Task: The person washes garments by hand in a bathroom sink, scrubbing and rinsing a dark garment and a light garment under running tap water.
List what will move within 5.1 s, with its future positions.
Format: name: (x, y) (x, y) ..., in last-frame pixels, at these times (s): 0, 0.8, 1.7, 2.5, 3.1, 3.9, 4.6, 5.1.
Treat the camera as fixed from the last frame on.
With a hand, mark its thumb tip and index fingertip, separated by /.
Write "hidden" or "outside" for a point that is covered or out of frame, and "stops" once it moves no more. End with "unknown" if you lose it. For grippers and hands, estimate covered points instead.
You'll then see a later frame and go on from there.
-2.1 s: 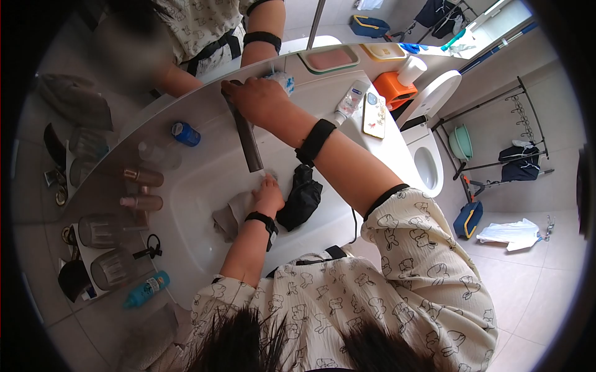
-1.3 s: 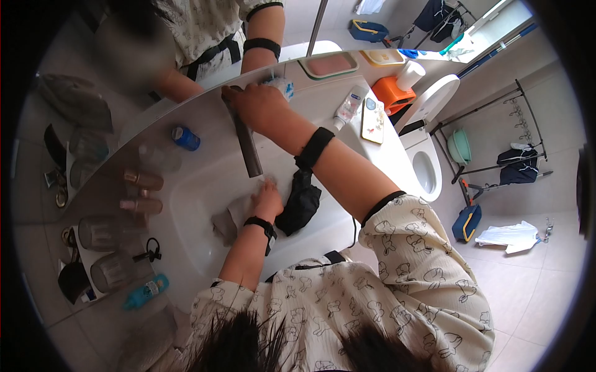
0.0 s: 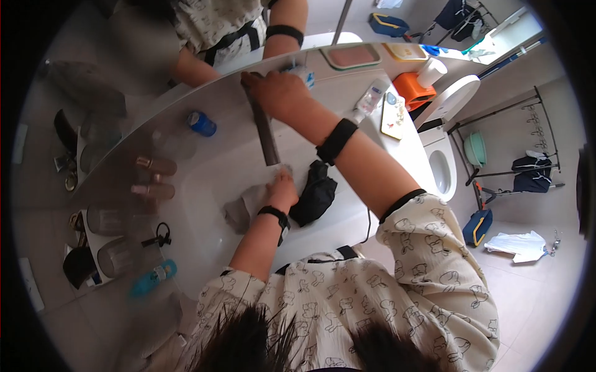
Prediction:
black garment: (315, 195) (315, 195) (315, 195) (315, 195) (315, 195) (315, 195) (310, 197) (289, 185)
beige garment: (245, 207) (245, 207) (245, 207) (245, 207) (245, 207) (245, 207) (227, 220) (229, 215)
dark metal faucet lever: (262, 85) (261, 82) (261, 83) (261, 82) (260, 82) (261, 81) (278, 91) (278, 91)
left hand: (292, 193)/(288, 175) (293, 192)/(286, 172) (293, 193)/(287, 173) (293, 194)/(288, 174) (292, 194)/(287, 173) (292, 194)/(287, 175) (262, 218)/(263, 198) (291, 202)/(285, 180)
right hand: (257, 89)/(248, 76) (250, 87)/(250, 76) (250, 87)/(250, 75) (250, 87)/(251, 76) (249, 85)/(252, 79) (248, 85)/(252, 78) (319, 189)/(316, 172) (292, 183)/(297, 183)

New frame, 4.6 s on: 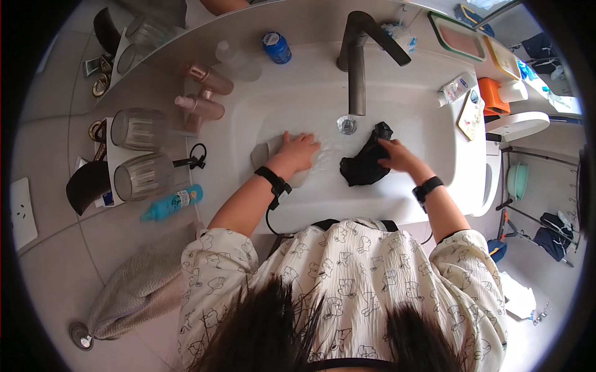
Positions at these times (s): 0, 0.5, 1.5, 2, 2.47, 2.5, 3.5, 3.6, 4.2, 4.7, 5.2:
black garment: (367, 160) (361, 142) (356, 122) (356, 127) (357, 137) (359, 134) (331, 131) (338, 127) (348, 132) (328, 135) (356, 133)
left hand: (312, 166)/(319, 145) (356, 160)/(354, 135) (347, 140)/(346, 122) (338, 115)/(349, 124) (349, 123)/(350, 119) (350, 124)/(347, 117) (316, 112)/(332, 118) (322, 118)/(340, 119) (340, 157)/(341, 131) (312, 111)/(332, 124) (355, 125)/(335, 112)
right hand: (379, 156)/(381, 138) (371, 142)/(373, 144) (359, 140)/(359, 116) (368, 125)/(361, 120) (362, 112)/(367, 108) (367, 115)/(371, 109) (318, 145)/(320, 142) (319, 137)/(325, 132) (373, 142)/(362, 124) (327, 145)/(324, 139) (366, 131)/(369, 117)

